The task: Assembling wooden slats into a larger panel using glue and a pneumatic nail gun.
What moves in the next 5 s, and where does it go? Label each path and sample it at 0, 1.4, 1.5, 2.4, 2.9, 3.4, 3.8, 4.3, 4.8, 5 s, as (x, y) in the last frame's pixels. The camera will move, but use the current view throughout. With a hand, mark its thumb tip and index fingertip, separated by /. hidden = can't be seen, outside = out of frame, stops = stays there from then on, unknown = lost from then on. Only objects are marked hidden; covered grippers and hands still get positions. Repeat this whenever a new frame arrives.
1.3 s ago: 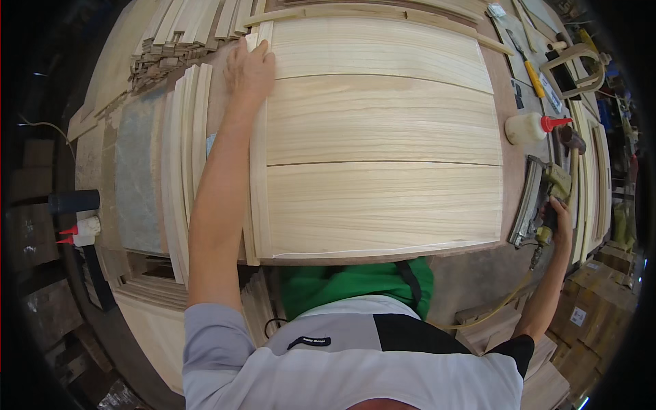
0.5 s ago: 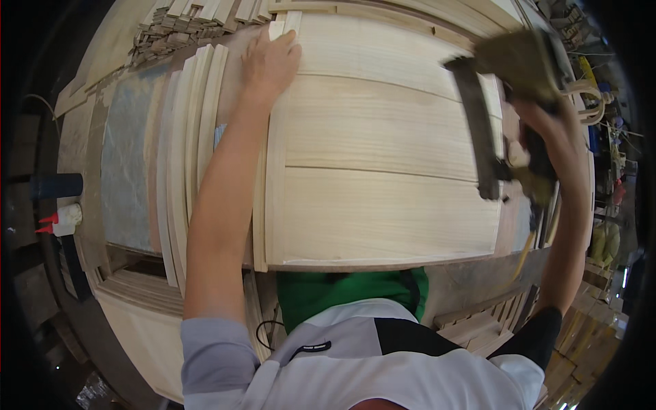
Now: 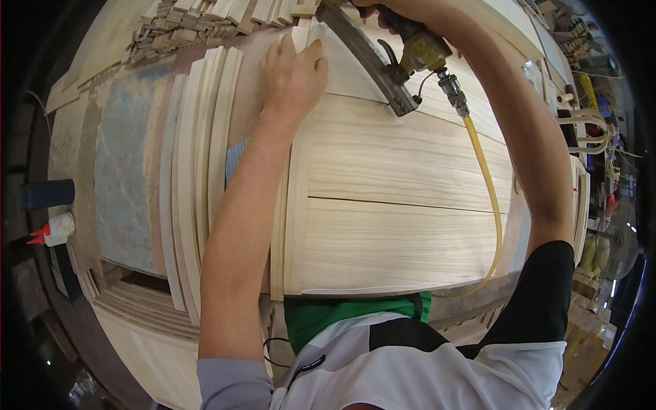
olive pneumatic nail gun: (387, 31) (493, 270) (489, 272) (524, 253) (524, 253) (525, 253) (526, 253) (526, 251) (525, 255) (519, 262)
left hand: (322, 59)/(316, 42) (286, 282)/(310, 262) (286, 279)/(311, 261) (268, 265)/(292, 246) (271, 265)/(289, 246) (272, 264)/(290, 245) (273, 262)/(291, 244) (272, 261)/(290, 245) (273, 261)/(290, 243) (266, 254)/(287, 241)
right hand: outside/(374, 10) (492, 290)/(495, 279) (488, 295)/(491, 284) (526, 257)/(524, 262) (525, 257)/(524, 264) (525, 257)/(524, 262) (525, 258)/(525, 262) (526, 257)/(525, 262) (526, 262)/(526, 266) (516, 276)/(520, 270)

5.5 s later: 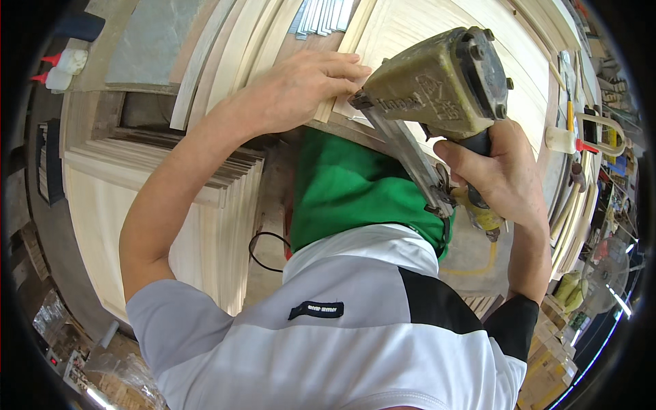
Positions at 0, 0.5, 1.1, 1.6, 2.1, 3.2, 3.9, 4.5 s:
olive pneumatic nail gun: (443, 108) (426, 105) (498, 99) outside outside (460, 18) (451, 46) (485, 98)
left hand: (328, 87)/(355, 81) (337, 84)/(362, 79) (330, 107)/(357, 84) (336, 127)/(353, 83) (338, 130)/(354, 84) (338, 122)/(357, 78) (341, 116)/(354, 55) (336, 115)/(351, 41)
right hand: (444, 150)/(450, 133) (426, 147)/(437, 131) (499, 129)/(493, 115) outside outside (453, 7)/(457, 14) (447, 62)/(453, 63) (489, 137)/(488, 123)

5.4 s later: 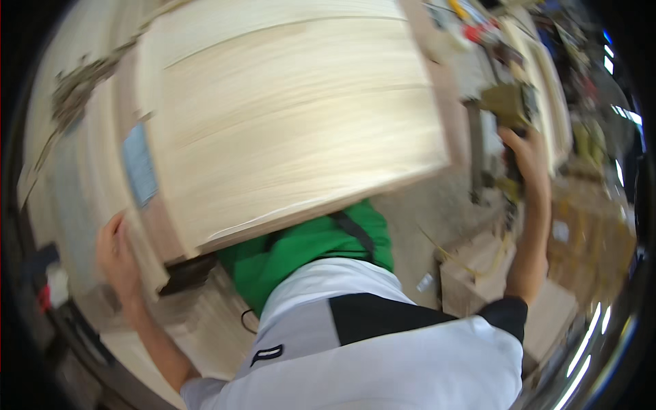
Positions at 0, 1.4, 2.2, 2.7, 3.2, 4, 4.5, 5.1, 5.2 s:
olive pneumatic nail gun: (504, 125) (500, 136) (506, 138) (508, 137) (506, 137) (497, 57) outside outside outside
pale wooden strip: hidden (115, 141) outside outside outside outside outside outside outside
left hand: (124, 221)/(122, 213) (102, 160)/(113, 145) outside outside outside outside outside outside (204, 13)/(200, 1)
right hand: (507, 133)/(508, 138) (504, 136)/(506, 144) (504, 143)/(507, 150) (506, 142)/(509, 151) (503, 143)/(505, 150) (494, 61)/(494, 72) outside stops

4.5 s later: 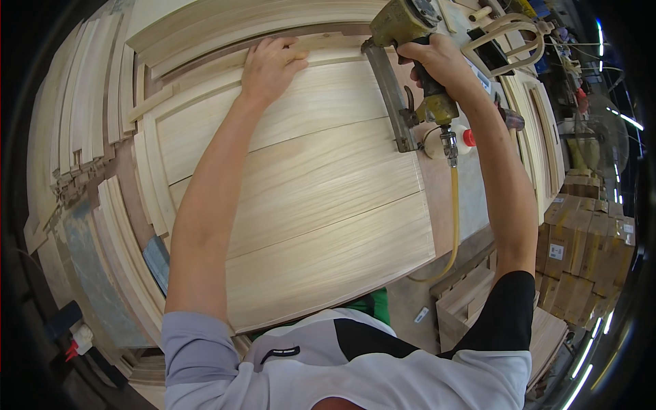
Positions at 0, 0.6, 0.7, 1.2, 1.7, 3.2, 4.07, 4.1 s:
olive pneumatic nail gun: (410, 56) (410, 49) (408, 45) (335, 41) (180, 88) (326, 37) (500, 183) (505, 199)
pale wooden strip: (256, 71) (258, 68) (258, 68) (246, 66) (255, 71) (238, 67) hidden hidden
left hand: (302, 62)/(301, 54) (220, 92)/(216, 73) (177, 111)/(170, 96) (167, 109)/(162, 106) (171, 107)/(164, 105) (151, 192)/(140, 185) (160, 248)/(152, 224) (201, 257)/(190, 237)
right hand: (401, 50)/(407, 61) (406, 48)/(411, 59) (404, 46)/(410, 57) (326, 45)/(341, 54) (160, 94)/(178, 90) (317, 35)/(335, 42) (521, 188)/(513, 189) (526, 209)/(518, 208)

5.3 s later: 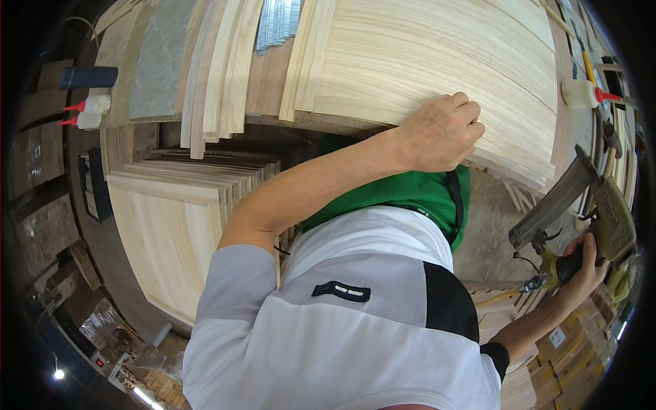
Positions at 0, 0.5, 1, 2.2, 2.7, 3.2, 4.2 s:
olive pneumatic nail gun: (589, 223) (587, 231) (571, 241) (560, 214) (565, 213) (559, 221) (401, 104)
pale wooden strip: (436, 128) (457, 141) (467, 139) (451, 133) (439, 124) (426, 123) (427, 121)
left hand: (467, 147)/(474, 134) (448, 138)/(462, 121) (450, 143)/(464, 121) (507, 160)/(519, 154) (508, 159)/(520, 153) (337, 106)/(357, 79) (315, 105)/(321, 94)
right hand: (590, 232)/(589, 228) (581, 238)/(580, 237) (566, 247)/(563, 249) (560, 219)/(558, 222) (561, 218)/(561, 224) (554, 236)/(556, 235) (397, 138)/(412, 117)

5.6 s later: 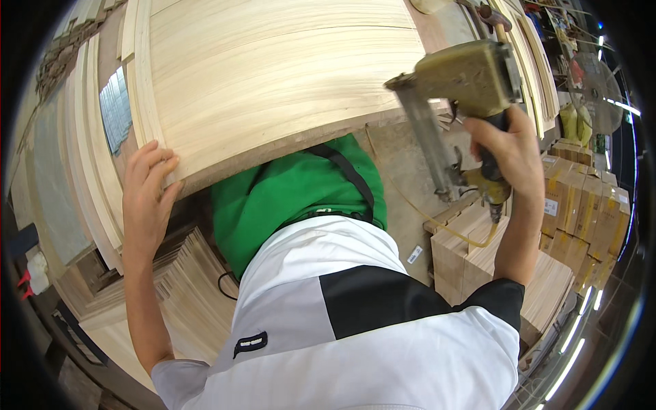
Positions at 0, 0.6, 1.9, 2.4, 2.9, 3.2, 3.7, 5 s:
olive pneumatic nail gun: (466, 105) (484, 65) (487, 78) (486, 74) (484, 71) stops
pinkish wooden strip: hidden hidden hidden hidden (115, 2) (167, 9) (171, 46) (216, 35)
left hand: (171, 187)/(171, 167) (101, 190)/(97, 196) unknown
right hand: (467, 122)/(471, 118) (489, 68)/(491, 76) (490, 80)/(493, 85) (489, 75)/(492, 85) (487, 73)/(489, 81) stops

